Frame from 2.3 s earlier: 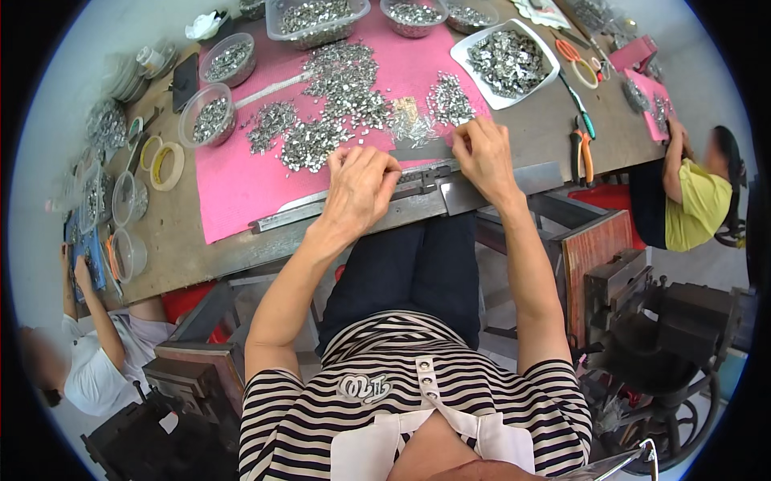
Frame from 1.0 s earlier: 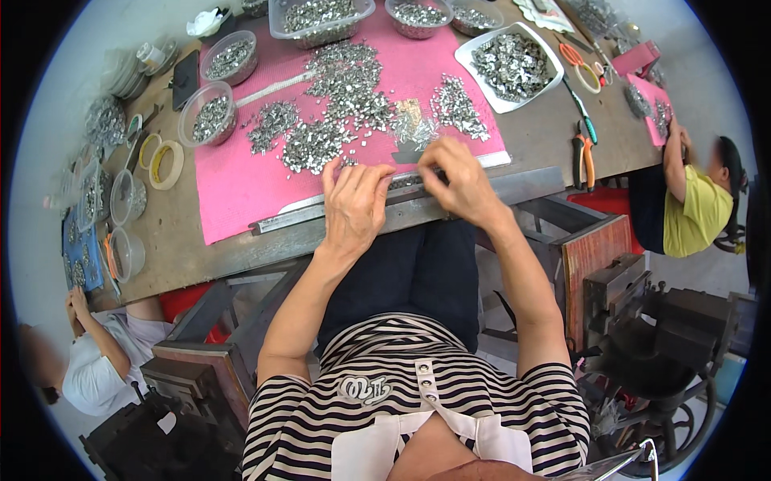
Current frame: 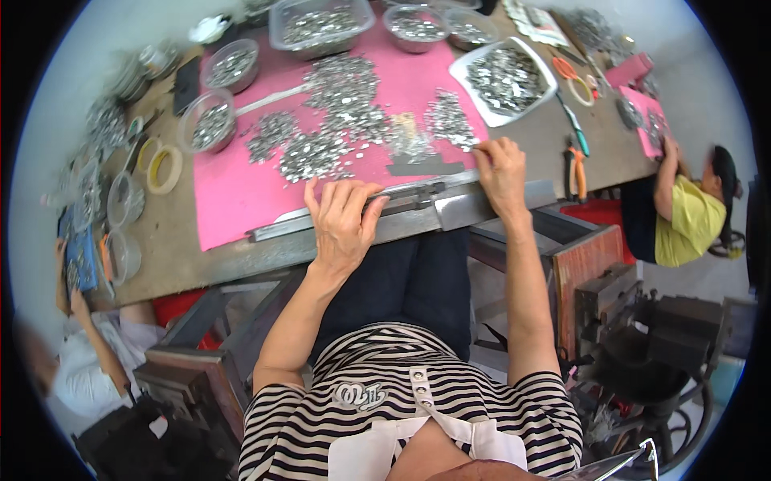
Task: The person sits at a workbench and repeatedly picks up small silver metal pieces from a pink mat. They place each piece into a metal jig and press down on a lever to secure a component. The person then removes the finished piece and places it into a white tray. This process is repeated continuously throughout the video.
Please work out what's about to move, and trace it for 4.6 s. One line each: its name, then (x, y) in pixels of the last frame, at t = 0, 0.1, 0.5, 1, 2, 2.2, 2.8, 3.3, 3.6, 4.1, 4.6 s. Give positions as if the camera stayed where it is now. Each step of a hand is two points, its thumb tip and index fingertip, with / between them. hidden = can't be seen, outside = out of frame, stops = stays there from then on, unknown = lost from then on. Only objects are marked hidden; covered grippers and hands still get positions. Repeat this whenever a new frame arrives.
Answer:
long metal jig bar: (395, 200) (373, 207) (361, 208) (369, 207) (363, 209) (361, 208) (350, 211) stops
left hand: (381, 198)/(374, 189) (333, 192)/(329, 187) (309, 189)/(305, 184) (313, 179)/(314, 176) (353, 210)/(350, 204) (353, 206)/(348, 202) (337, 175)/(337, 168) (338, 179)/(336, 174) (337, 177)/(335, 174) (334, 179)/(332, 175) (348, 196)/(345, 194)
right hand: (476, 153)/(479, 150) (479, 150)/(483, 150) (465, 169)/(468, 167) (459, 172)/(461, 170) (421, 193)/(422, 184) (396, 175)/(394, 168) (359, 159)/(360, 155) (374, 204)/(375, 199) (372, 208)/(370, 202) (358, 158)/(355, 153) (359, 156)/(359, 152)

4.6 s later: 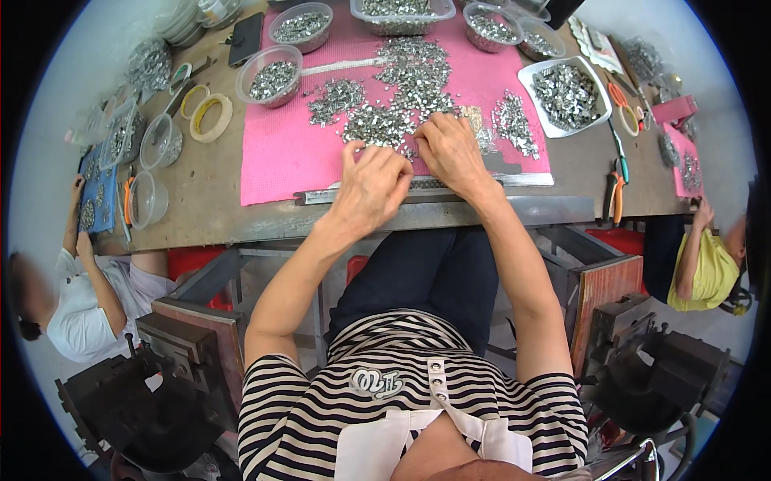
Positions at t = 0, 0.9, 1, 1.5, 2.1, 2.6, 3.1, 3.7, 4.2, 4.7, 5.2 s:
left hand: (405, 176)/(403, 173) (390, 153)/(392, 145) (390, 153)/(392, 145) (397, 155)/(394, 149) (399, 153)/(397, 149) (394, 154)/(394, 150) (398, 154)/(397, 150) (425, 178)/(425, 174) (422, 173)/(421, 168) (386, 151)/(385, 147) (395, 150)/(393, 144)
right hand: (419, 140)/(420, 136) (410, 157)/(408, 150) (411, 155)/(409, 149) (413, 150)/(414, 144) (438, 185)/(442, 179) (440, 185)/(440, 179) (414, 133)/(415, 129) (420, 135)/(426, 133) (451, 177)/(456, 173) (449, 188)/(453, 184) (420, 136)/(420, 132)

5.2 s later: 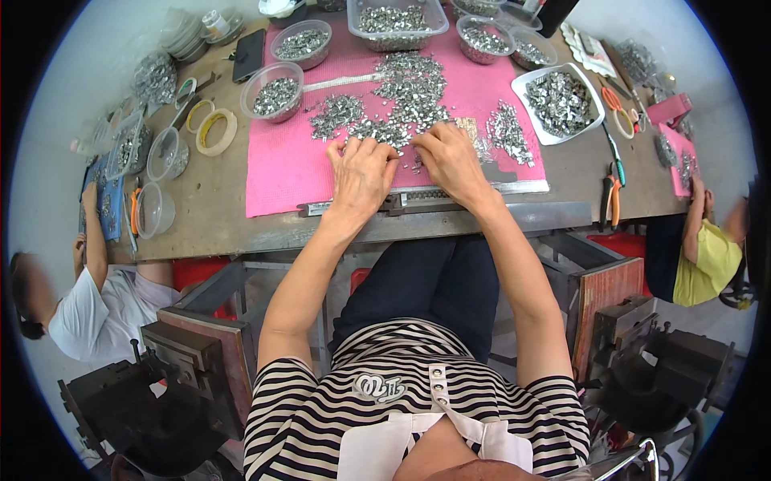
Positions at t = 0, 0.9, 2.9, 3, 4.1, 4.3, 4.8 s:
long metal jig bar: (410, 201) (410, 201) (410, 201) (410, 201) (410, 201) (410, 201) (428, 200)
left hand: (394, 162)/(393, 156) (421, 182)/(422, 178) (430, 169)/(430, 164) (430, 169)/(430, 165) (441, 197)/(444, 191) (442, 195)/(444, 186) (413, 194)/(407, 179)
right hand: (419, 148)/(418, 144) (451, 193)/(453, 191) (460, 163)/(461, 158) (460, 163)/(461, 158) (463, 195)/(465, 190) (466, 193)/(468, 187) (462, 199)/(472, 184)

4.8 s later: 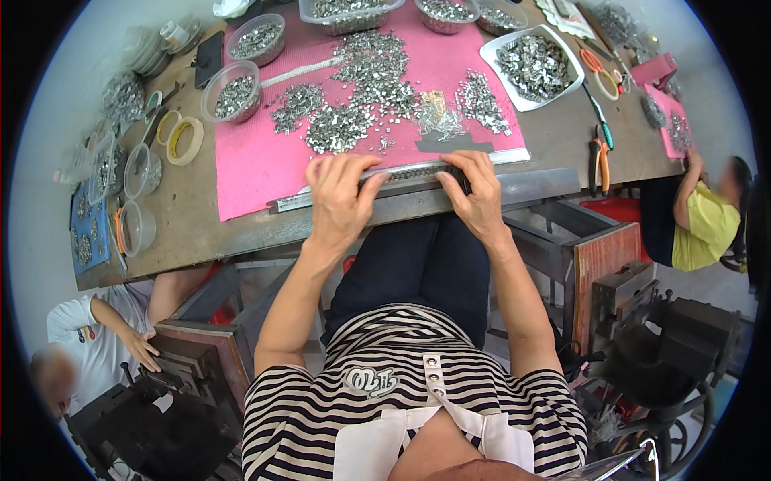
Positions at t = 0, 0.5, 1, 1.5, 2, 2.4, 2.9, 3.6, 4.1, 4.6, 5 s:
left hand: (383, 178)/(375, 162) (375, 207)/(361, 200) (372, 199)/(358, 189) (393, 175)/(396, 145) (384, 182)/(380, 148) (379, 112)/(370, 83) (398, 167)/(401, 141) (381, 150)/(377, 145) (381, 156)/(377, 149) (409, 178)/(406, 170) (411, 179)/(408, 173)
right hand: (437, 177)/(445, 160) (442, 193)/(455, 178) (442, 190)/(453, 170) (440, 173)/(446, 159) (404, 117)/(400, 96) (400, 120)/(391, 99) (422, 152)/(409, 141) (420, 151)/(425, 145) (421, 150)/(425, 146) (429, 173)/(431, 168) (426, 154)/(425, 149)

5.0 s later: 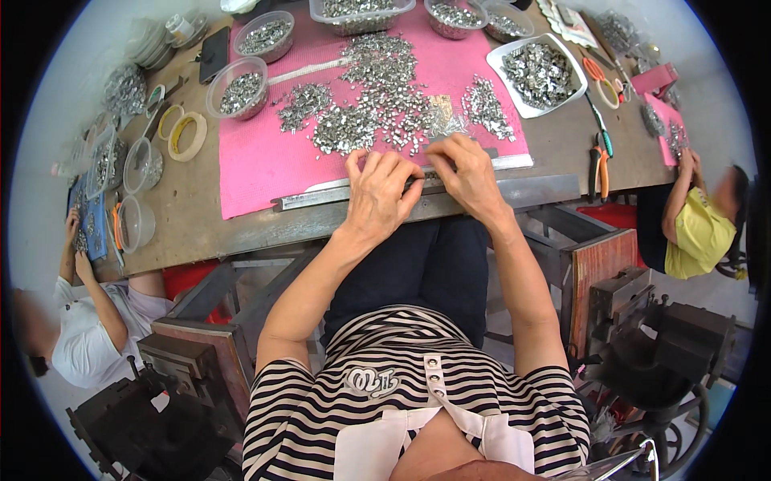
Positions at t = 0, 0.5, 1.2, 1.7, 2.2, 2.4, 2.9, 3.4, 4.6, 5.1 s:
left hand: (416, 181)/(414, 175) (416, 181)/(414, 174) (418, 180)/(418, 170) (419, 178)/(417, 169) (430, 176)/(423, 166) (431, 177)/(423, 164) (390, 158)/(387, 153) (386, 151)/(383, 146) (388, 147)/(386, 142) (407, 178)/(403, 175)
right hand: (432, 157)/(431, 152) (427, 147)/(427, 142) (432, 146)/(431, 143) (438, 170)/(439, 167) (449, 148)/(445, 141) (434, 137)/(431, 132) (442, 156)/(445, 152) (447, 182)/(448, 173) (427, 164)/(427, 161) (426, 157)/(428, 152)

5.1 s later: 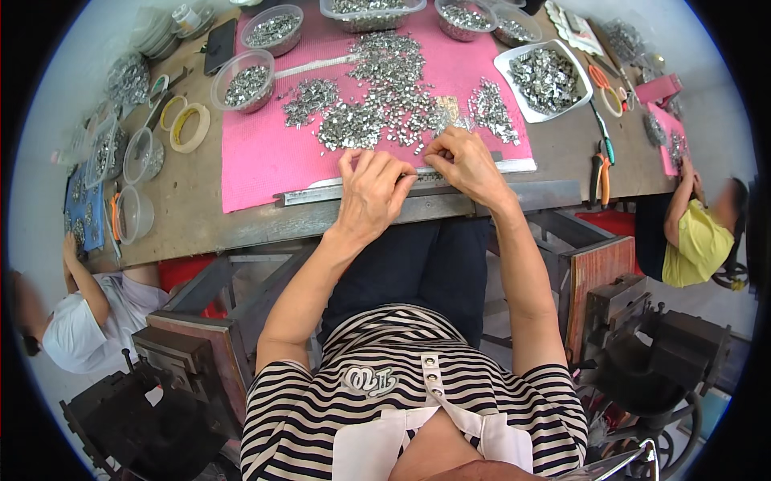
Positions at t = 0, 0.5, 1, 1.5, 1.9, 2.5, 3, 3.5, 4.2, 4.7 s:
left hand: (410, 178)/(407, 175) (415, 179)/(412, 176) (424, 179)/(416, 167) (431, 177)/(418, 162) (394, 174)/(401, 152) (388, 150)/(388, 144) (389, 183)/(382, 175) (392, 150)/(393, 146) (394, 156)/(392, 153) (389, 183)/(386, 177)
right hand: (430, 157)/(432, 153) (441, 177)/(445, 173) (450, 176)/(453, 166) (452, 177)/(454, 167) (441, 159)/(440, 152) (420, 150)/(422, 144) (421, 149)/(422, 145) (425, 148)/(427, 145) (428, 149)/(432, 145) (406, 180)/(410, 172)

